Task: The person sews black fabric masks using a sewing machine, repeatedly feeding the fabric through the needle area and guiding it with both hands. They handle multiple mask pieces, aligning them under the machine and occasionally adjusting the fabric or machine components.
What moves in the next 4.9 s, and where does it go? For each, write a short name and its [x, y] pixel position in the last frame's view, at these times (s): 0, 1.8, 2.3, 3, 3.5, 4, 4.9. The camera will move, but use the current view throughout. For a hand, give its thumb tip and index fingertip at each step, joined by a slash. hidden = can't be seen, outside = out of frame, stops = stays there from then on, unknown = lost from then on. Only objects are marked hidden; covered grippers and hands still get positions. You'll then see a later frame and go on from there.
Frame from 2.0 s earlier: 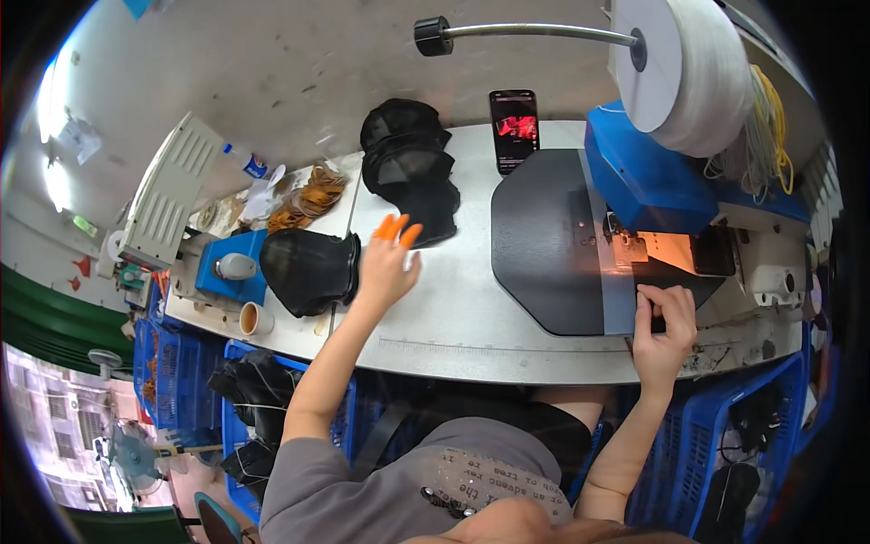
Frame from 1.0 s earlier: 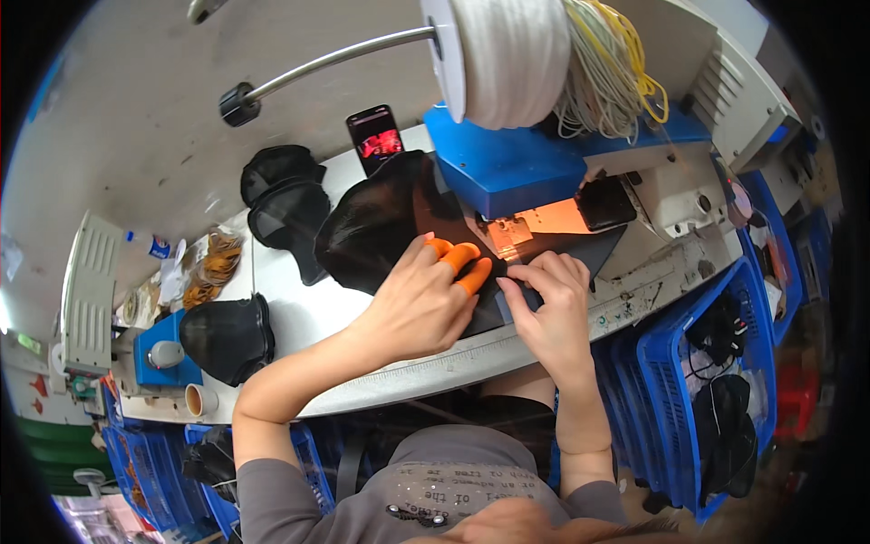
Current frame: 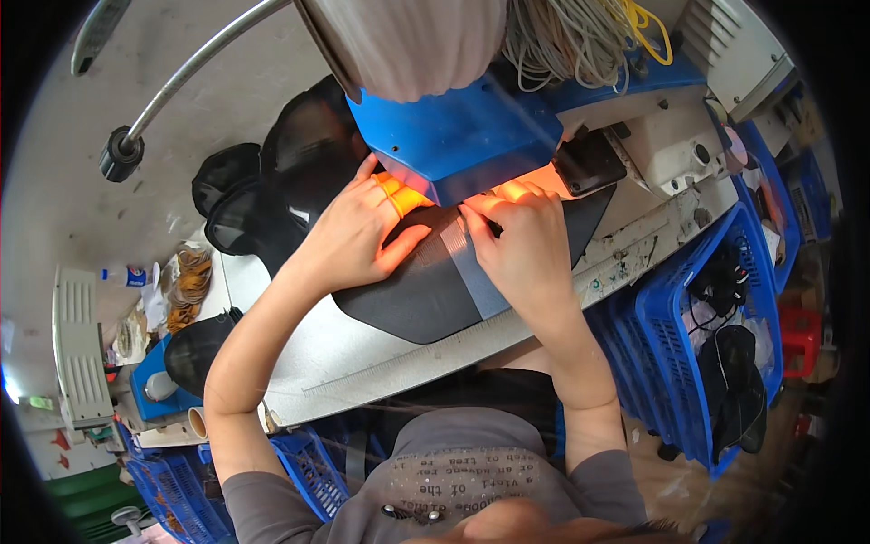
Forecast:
black fabric mask piece: [330, 174] [341, 227] [328, 220] [359, 275] [345, 275] [342, 314] [327, 314]
left hand: [424, 230]/[430, 200] [402, 257]/[424, 213] [399, 233]/[410, 197] [421, 236]/[410, 201] [413, 244]/[390, 219] [416, 306]/[405, 260] [415, 325]/[407, 301]
right hand: [466, 209]/[469, 203] [502, 234]/[503, 229] [503, 235]/[503, 230] [501, 235]/[501, 230] [503, 232]/[505, 230] [503, 233]/[507, 229] [429, 304]/[423, 290]

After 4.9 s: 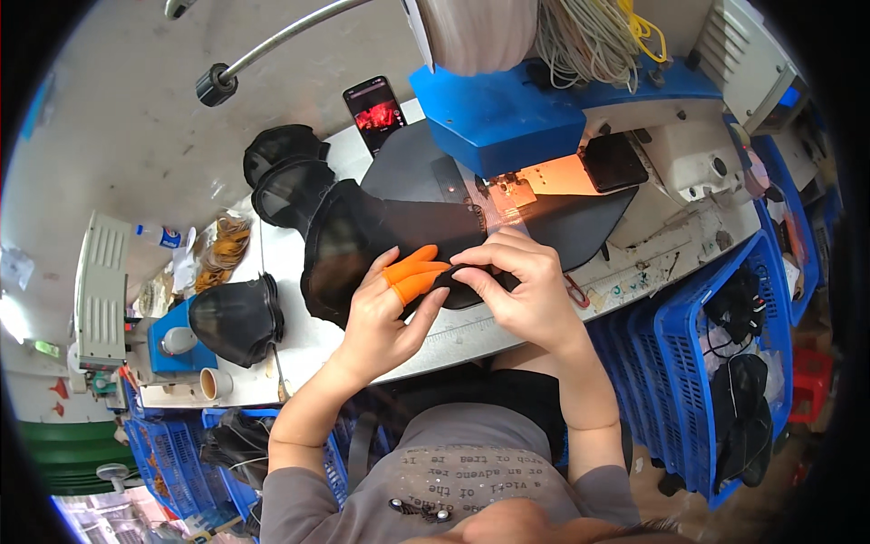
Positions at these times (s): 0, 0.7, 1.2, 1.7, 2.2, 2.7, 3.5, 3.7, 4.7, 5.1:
black fabric mask piece: [374, 249] [383, 245] [382, 242] [361, 246] [230, 319] [231, 309] stops
black fabric mask piece: [292, 194] [292, 194] [292, 194] [292, 194] [292, 194] [302, 201] [383, 210] [388, 214] [392, 154] [389, 151]
left hand: [444, 297]/[440, 272] [448, 289]/[443, 278] [447, 292]/[426, 272] [411, 306]/[436, 251] [266, 315]/[247, 296] [340, 247]/[336, 226] [461, 281]/[483, 251] [469, 273]/[483, 237] [448, 214]/[473, 190] [441, 212]/[460, 186]
right hand: [460, 276]/[457, 260] [464, 281]/[463, 268] [465, 281]/[463, 270] [466, 306]/[462, 284] [473, 293]/[468, 274] [475, 284]/[471, 271] [506, 246]/[509, 240] [508, 233]/[514, 226] [507, 198]/[509, 199] [531, 220]/[534, 217]

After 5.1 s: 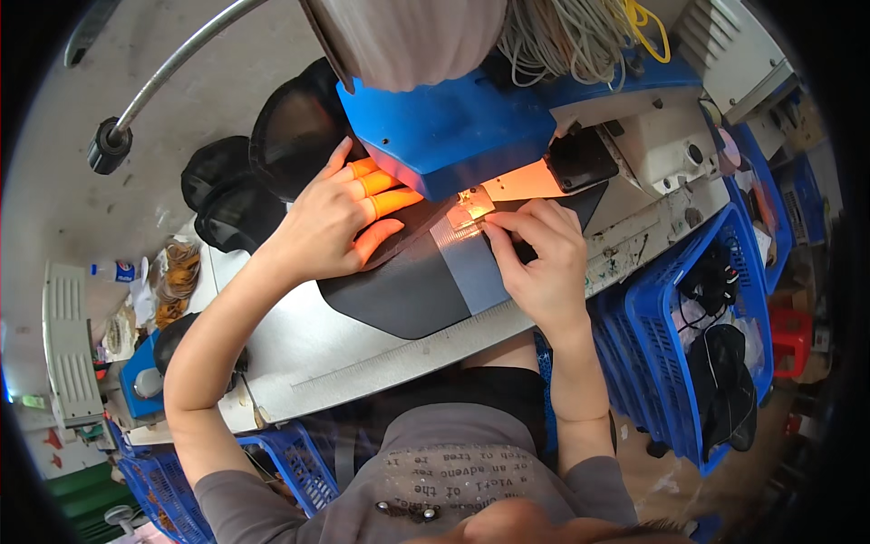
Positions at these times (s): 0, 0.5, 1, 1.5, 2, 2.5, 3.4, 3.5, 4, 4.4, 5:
black fabric mask piece: [326, 166] [333, 215] [361, 243] [323, 211] [316, 234] [337, 272] [289, 300] [198, 293] [192, 352] stops
black fabric mask piece: [234, 220] [234, 220] [234, 220] [234, 220] [234, 220] [234, 220] [234, 220] [234, 220] [234, 220] [232, 235] [309, 267]
left hand: [391, 226]/[409, 194] [405, 237]/[408, 200] [404, 265]/[421, 216] [396, 239]/[399, 201] [398, 235]/[395, 193] [419, 229]/[404, 197] [354, 337]/[347, 285] [240, 323]/[220, 299] [277, 300]/[259, 272] [281, 250]/[274, 250] [439, 292]/[438, 260]
right hand: [491, 228]/[494, 223] [490, 229]/[492, 223] [484, 251]/[467, 241] [482, 252]/[469, 242] [495, 246]/[483, 237] [496, 244]/[484, 234] [501, 237]/[492, 230] [507, 237]/[499, 230] [512, 236]/[501, 227] [507, 235]/[497, 228] [463, 267]/[468, 258]

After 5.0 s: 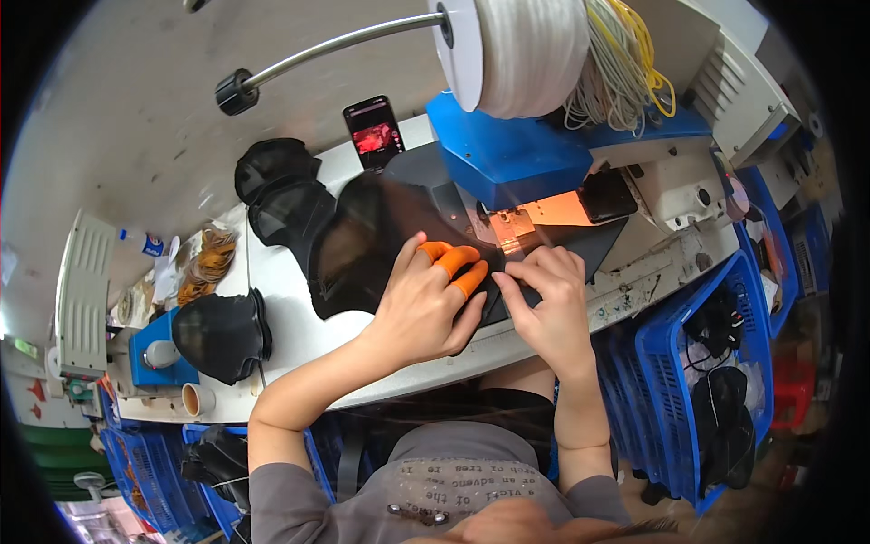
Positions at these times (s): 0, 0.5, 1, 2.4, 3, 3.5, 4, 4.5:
black fabric mask piece: [381, 248] [390, 222] [388, 195] [407, 235] [422, 243] [410, 224] [387, 217] [374, 223]
left hand: [475, 300]/[477, 271] [475, 279]/[479, 239] [465, 254]/[465, 221] [460, 247]/[462, 220] [448, 304]/[470, 246] [448, 280]/[469, 231] [449, 249]/[454, 211] [450, 238]/[439, 213]
right hand: [499, 279]/[504, 271] [501, 245]/[507, 234] [504, 230]/[509, 223] [502, 283]/[496, 271] [519, 284]/[509, 275] [519, 277]/[511, 266] [533, 274]/[527, 265] [536, 272]/[529, 263]

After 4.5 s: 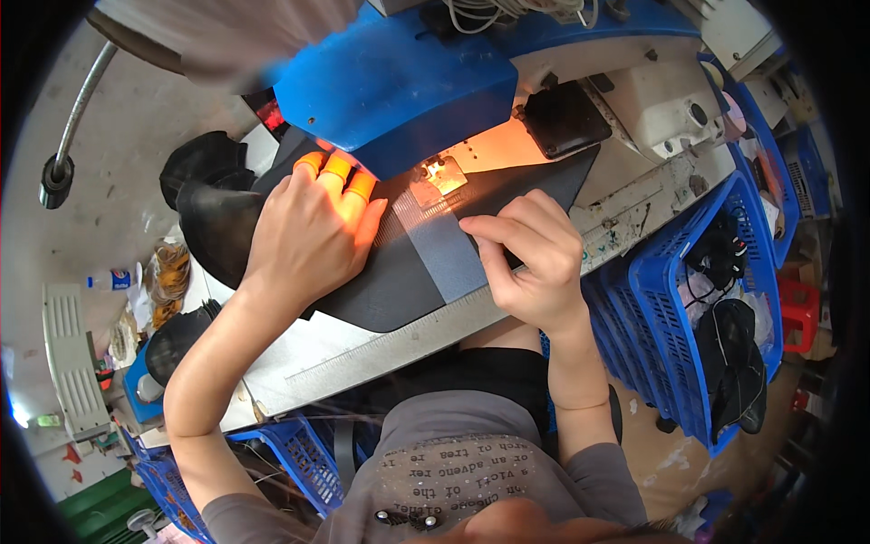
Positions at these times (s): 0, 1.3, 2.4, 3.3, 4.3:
black fabric mask piece: [265, 224] [293, 301] [180, 350] stops
black fabric mask piece: [188, 229] [188, 229] [232, 217] [267, 255] [260, 187]
left hand: [373, 208]/[356, 181] [406, 317]/[367, 251] [282, 254]/[276, 230] [416, 280]/[405, 224] [367, 223]/[380, 189]
right hand: [486, 232]/[472, 225] [487, 227]/[477, 221] [494, 218]/[479, 214] [448, 230]/[454, 201] [466, 201]/[463, 186]

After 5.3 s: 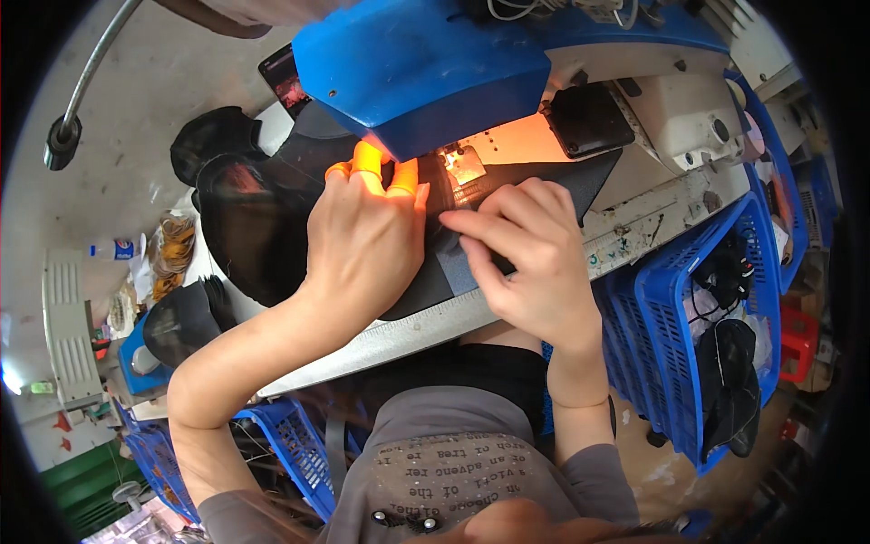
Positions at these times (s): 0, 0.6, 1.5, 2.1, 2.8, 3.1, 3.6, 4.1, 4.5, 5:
black fabric mask piece: [299, 224] [309, 216] [282, 191] [269, 200] [287, 239] [289, 275] [216, 260] [181, 338] stops
black fabric mask piece: [217, 201] [217, 201] [217, 201] [217, 201] [217, 201] [217, 201] [217, 201] [217, 201] [238, 210] [246, 246]
left hand: [410, 194]/[403, 159] [389, 262]/[396, 193] [381, 211]/[396, 168] [377, 194]/[370, 164] [384, 212]/[357, 176] [406, 303]/[374, 233] [271, 300]/[271, 266] [236, 285]/[230, 254] [298, 226]/[289, 235] [395, 258]/[384, 249]
right hand: [473, 237]/[455, 220] [471, 238]/[455, 228] [487, 235]/[478, 227] [495, 235]/[485, 224] [494, 228]/[488, 221] [498, 225]/[489, 217] [505, 216]/[497, 212] [514, 217]/[502, 209] [506, 214]/[497, 207] [431, 256]/[441, 251]

